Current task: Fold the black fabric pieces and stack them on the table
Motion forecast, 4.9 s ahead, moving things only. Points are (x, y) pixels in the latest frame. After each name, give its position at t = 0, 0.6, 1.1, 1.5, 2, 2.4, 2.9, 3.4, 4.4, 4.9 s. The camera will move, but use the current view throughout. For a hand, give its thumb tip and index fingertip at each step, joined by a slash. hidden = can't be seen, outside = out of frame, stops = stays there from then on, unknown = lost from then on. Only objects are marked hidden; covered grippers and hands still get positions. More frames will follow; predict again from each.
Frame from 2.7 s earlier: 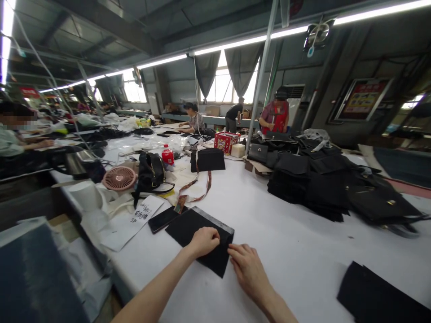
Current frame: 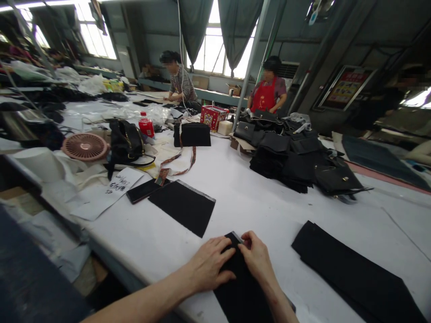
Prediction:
black fabric piece: (246, 287) (241, 279) (241, 276) (240, 274) (236, 266) (232, 259) (230, 256) (232, 259) (247, 284) (247, 290)
left hand: (236, 282)/(239, 254) (234, 260)/(235, 249) (233, 254)/(236, 243) (233, 253)/(236, 241) (231, 246)/(237, 233) (231, 245)/(235, 233) (230, 244)/(235, 233) (228, 243)/(233, 230) (232, 245)/(241, 235) (234, 250)/(244, 238)
right hand: (242, 245)/(241, 239) (240, 241)/(236, 239) (240, 240)/(236, 234) (240, 239)/(234, 234) (238, 245)/(233, 235) (236, 246)/(231, 232) (236, 246)/(230, 232) (238, 246)/(231, 233) (249, 252)/(242, 239) (250, 253)/(242, 240)

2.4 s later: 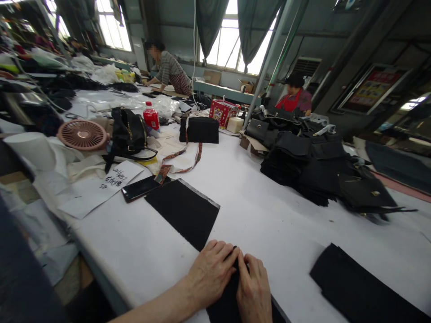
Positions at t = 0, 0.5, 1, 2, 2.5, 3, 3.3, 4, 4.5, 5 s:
black fabric piece: (238, 300) (237, 296) (239, 298) outside outside outside outside outside outside outside
left hand: (236, 269)/(242, 253) (235, 268)/(241, 253) (233, 265)/(240, 249) (237, 268)/(249, 256) (240, 275)/(252, 261) (243, 275)/(254, 262) (247, 279)/(258, 267) (253, 295)/(272, 289) (263, 314)/(284, 308) outside
right hand: (242, 270)/(237, 251) (242, 269)/(236, 251) (244, 269)/(237, 251) (258, 280)/(249, 262) (259, 282)/(250, 262) (265, 288)/(254, 270) (272, 299)/(260, 280) outside/(273, 303) outside/(283, 321) outside

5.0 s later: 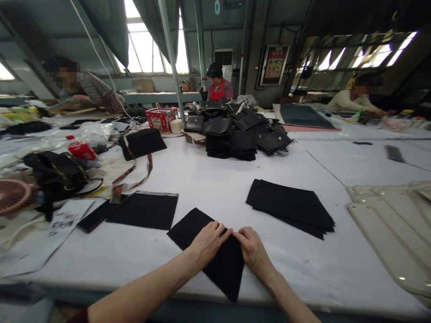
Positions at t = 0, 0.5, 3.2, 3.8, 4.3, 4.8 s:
black fabric piece: (210, 249) (212, 248) (254, 192) stops
black fabric piece: (145, 210) (145, 210) (145, 212) (144, 213) (112, 226) (47, 251)
left hand: (221, 240)/(233, 229) (226, 243)/(238, 233) (162, 214)/(161, 212) (155, 210)/(158, 211) unknown

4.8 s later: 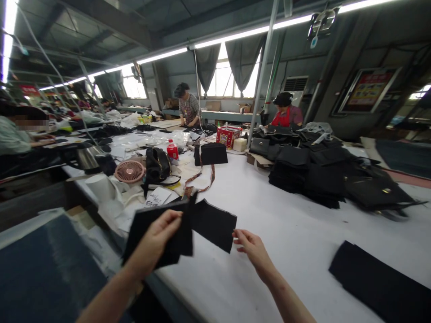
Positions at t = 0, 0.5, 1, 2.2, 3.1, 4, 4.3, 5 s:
black fabric piece: (160, 235) outside outside (275, 304) (273, 302) (278, 311) (279, 311) (283, 322)
left hand: (182, 221)/(183, 220) outside/(286, 305) (273, 308)/(272, 285) (266, 277)/(271, 263) (266, 276)/(270, 263) (265, 268)/(270, 258) (264, 263)/(270, 256) (267, 277)/(278, 265)
right hand: (238, 230)/(232, 232) (304, 290)/(297, 298) (278, 270)/(272, 264) (273, 278)/(266, 263) (273, 278)/(265, 263) (274, 270)/(267, 259) (276, 271)/(268, 258) (293, 294)/(281, 276)

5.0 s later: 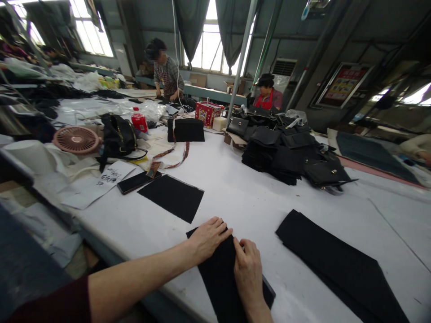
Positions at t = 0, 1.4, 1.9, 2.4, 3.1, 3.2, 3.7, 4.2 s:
black fabric piece: (228, 274) (230, 283) (230, 284) (232, 283) (232, 282) (233, 282) (232, 282) (232, 279)
left hand: (221, 240)/(233, 230) (234, 263)/(252, 256) (243, 273)/(258, 267) (246, 281)/(264, 276) (252, 289)/(268, 282) (251, 291)/(271, 286) (254, 293)/(272, 289) (251, 296)/(273, 292)
right hand: (241, 251)/(233, 238) (260, 279)/(251, 266) (266, 288)/(256, 274) (271, 295)/(261, 280) (280, 307)/(268, 295) (280, 309)/(269, 298) (281, 313)/(271, 304) outside/(278, 314)

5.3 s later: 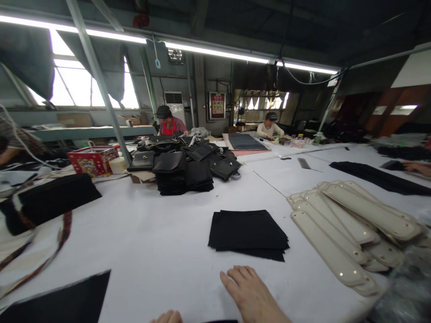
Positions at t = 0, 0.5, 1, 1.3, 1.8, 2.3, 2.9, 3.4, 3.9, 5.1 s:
black fabric piece: hidden hidden outside outside outside outside outside outside outside (165, 321)

